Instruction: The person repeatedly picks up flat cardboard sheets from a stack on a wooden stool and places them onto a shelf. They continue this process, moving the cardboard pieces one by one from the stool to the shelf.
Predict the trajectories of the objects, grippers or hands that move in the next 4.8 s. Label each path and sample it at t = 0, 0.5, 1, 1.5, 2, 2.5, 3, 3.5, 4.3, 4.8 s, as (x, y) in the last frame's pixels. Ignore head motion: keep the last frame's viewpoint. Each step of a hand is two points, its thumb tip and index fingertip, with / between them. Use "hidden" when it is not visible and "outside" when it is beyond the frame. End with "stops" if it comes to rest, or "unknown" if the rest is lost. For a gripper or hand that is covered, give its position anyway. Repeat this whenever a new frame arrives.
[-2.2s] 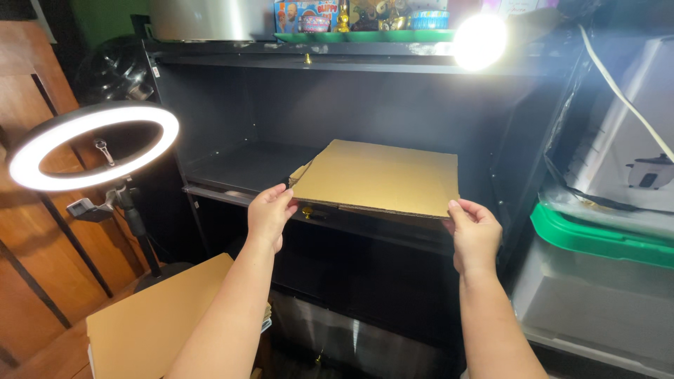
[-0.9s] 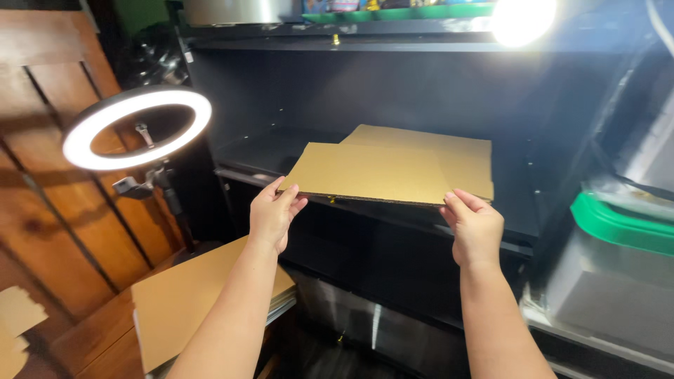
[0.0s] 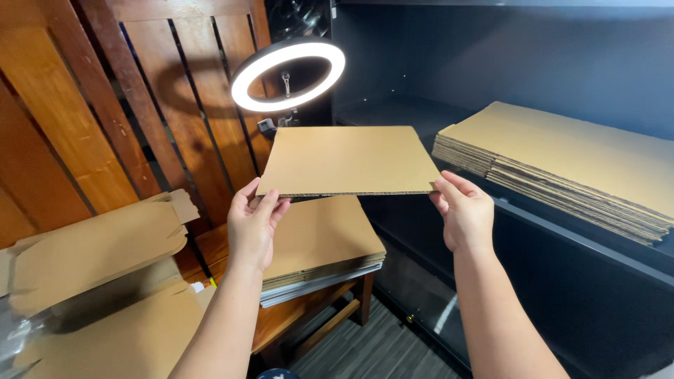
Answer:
small flat brown cardboard sheet: (349, 159) (355, 176) (331, 186) (318, 205) (315, 223) (312, 227) stops
left hand: (273, 193)/(260, 182) (269, 203)/(264, 206) (259, 219)/(252, 213) (265, 240)/(253, 233) (270, 263)/(260, 254) (267, 271)/(256, 261) (269, 273)/(261, 261) (269, 277)/(260, 262) (269, 279)/(256, 266) (269, 280)/(257, 267)
right hand: (435, 179)/(444, 173) (442, 187)/(449, 181) (408, 195)/(415, 190) (383, 217)/(389, 213) (378, 239)/(382, 232) (375, 246)/(381, 238) (378, 270)/(381, 240) (376, 275)/(382, 239) (371, 276)/(381, 240) (375, 274)/(385, 244)

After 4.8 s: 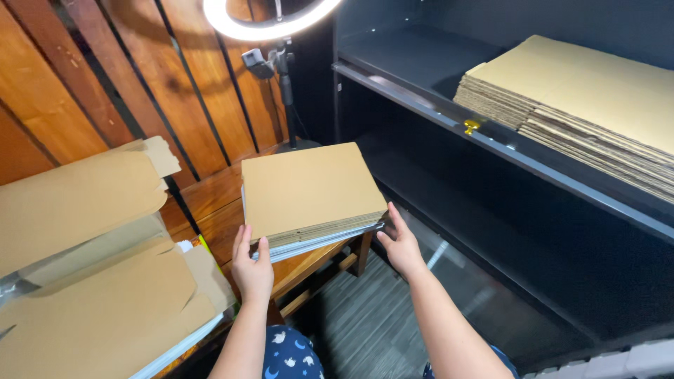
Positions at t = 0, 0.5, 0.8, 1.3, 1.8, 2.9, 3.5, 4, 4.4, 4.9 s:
large flat brown cardboard sheet: (584, 89) (584, 89) (584, 89) (584, 89) (623, 88) (629, 99) (624, 101) (606, 104) (515, 106) (404, 120)
left hand: (262, 238)/(249, 224) (351, 205)/(351, 198) (430, 164)/(435, 159) (488, 94)/(472, 71) (491, 94)/(478, 70) (484, 83)/(463, 79) (470, 83)/(457, 82) (448, 88)/(437, 84) (370, 117)/(362, 113) (266, 158)/(261, 154)
right hand: (379, 233)/(391, 201) (538, 227)/(544, 216) outside outside outside outside outside outside (656, 186)/(664, 181) (549, 161)/(556, 154)

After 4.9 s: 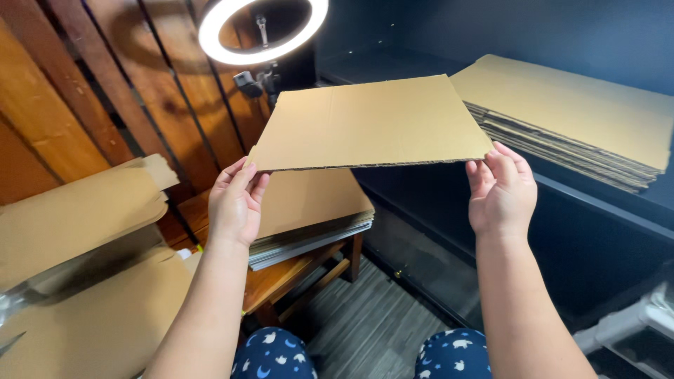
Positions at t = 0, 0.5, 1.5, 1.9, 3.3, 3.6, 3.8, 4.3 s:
large flat brown cardboard sheet: (366, 123) (305, 144) (299, 178) (301, 188) (288, 198) stops
left hand: (253, 164)/(249, 161) (196, 198)/(191, 195) (227, 233)/(218, 228) (235, 239)/(224, 234) unknown
right hand: (490, 152)/(497, 146) (416, 158)/(420, 150) (385, 196)/(388, 189) (383, 205)/(385, 197) unknown

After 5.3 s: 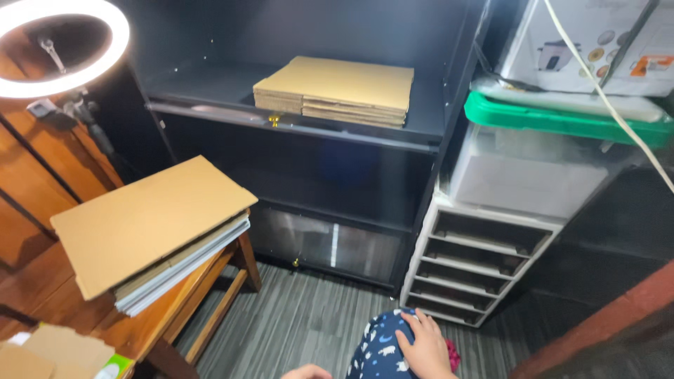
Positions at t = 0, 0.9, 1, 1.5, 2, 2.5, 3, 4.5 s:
large flat brown cardboard sheet: (340, 81) (340, 81) (340, 81) (340, 81) (336, 75) (335, 78) (329, 84) (321, 99)
left hand: (336, 371)/(341, 365) (267, 138)/(265, 136) (265, 123)/(253, 115) (268, 99)/(249, 83) (261, 100)/(251, 87) (258, 104)/(249, 91) (251, 104)/(238, 100) (237, 116)/(235, 122)
right hand: (398, 331)/(402, 314) (408, 120)/(415, 110) (403, 113)/(411, 104) (400, 107)/(406, 104) (401, 108)/(405, 105) (406, 112)/(408, 110) (405, 115)/(408, 115) (415, 123)/(417, 129)

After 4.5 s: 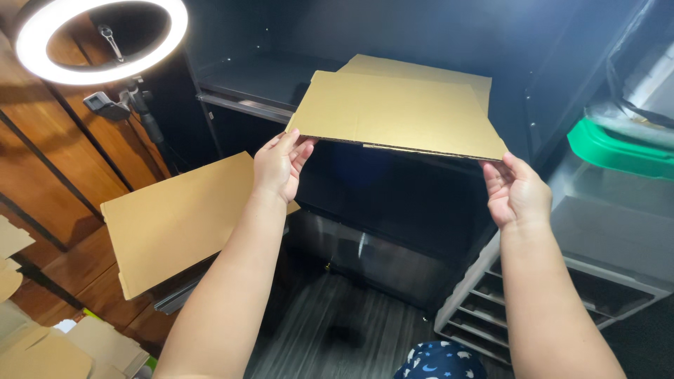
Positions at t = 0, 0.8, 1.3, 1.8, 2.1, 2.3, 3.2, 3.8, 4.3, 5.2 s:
large flat brown cardboard sheet: (395, 113) (254, 158) (172, 193) (179, 205) (192, 209) (194, 209) (193, 213) (190, 215) (184, 212) (184, 212)
left hand: (297, 126)/(293, 130) (125, 241)/(126, 237) (44, 295)/(43, 297) (80, 293)/(74, 291) (114, 282)/(104, 282) (128, 281)/(115, 282) (120, 293)/(115, 290) (119, 299)/(115, 296) (111, 297)/(101, 293) (326, 167)/(326, 164)
right hand: (505, 150)/(505, 155) (396, 176)/(393, 171) (318, 190)/(316, 186) (302, 198)/(303, 197) (298, 201)/(301, 200) (296, 203)/(300, 200) (294, 208)/(294, 204) (292, 209)/(293, 204) (326, 212)/(326, 206) (505, 162)/(505, 154)

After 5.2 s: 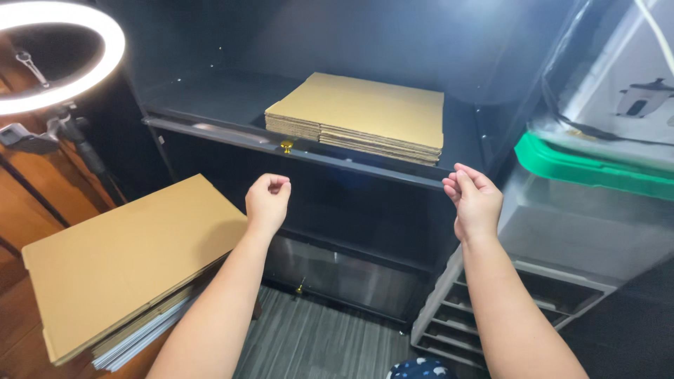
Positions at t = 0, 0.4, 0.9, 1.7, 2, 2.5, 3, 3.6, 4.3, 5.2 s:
large flat brown cardboard sheet: (364, 107) (364, 107) (364, 107) (364, 107) (365, 109) (364, 110) (361, 118) (357, 131) (355, 137) (272, 149)
left hand: (287, 186)/(287, 183) (280, 128)/(266, 116) (286, 126)/(262, 111) (279, 124)/(264, 110) (278, 127)/(265, 110) (276, 127)/(264, 111) (254, 123)/(250, 120) (247, 149)/(242, 152) (242, 169)/(247, 167) (132, 215)/(134, 207)
right hand: (459, 172)/(458, 164) (451, 155)/(458, 146) (436, 158)/(447, 146) (432, 158)/(446, 144) (431, 158)/(443, 145) (433, 155)/(442, 143) (447, 157)/(447, 153) (461, 165)/(464, 170) (468, 175)/(470, 174) (386, 178)/(387, 173)

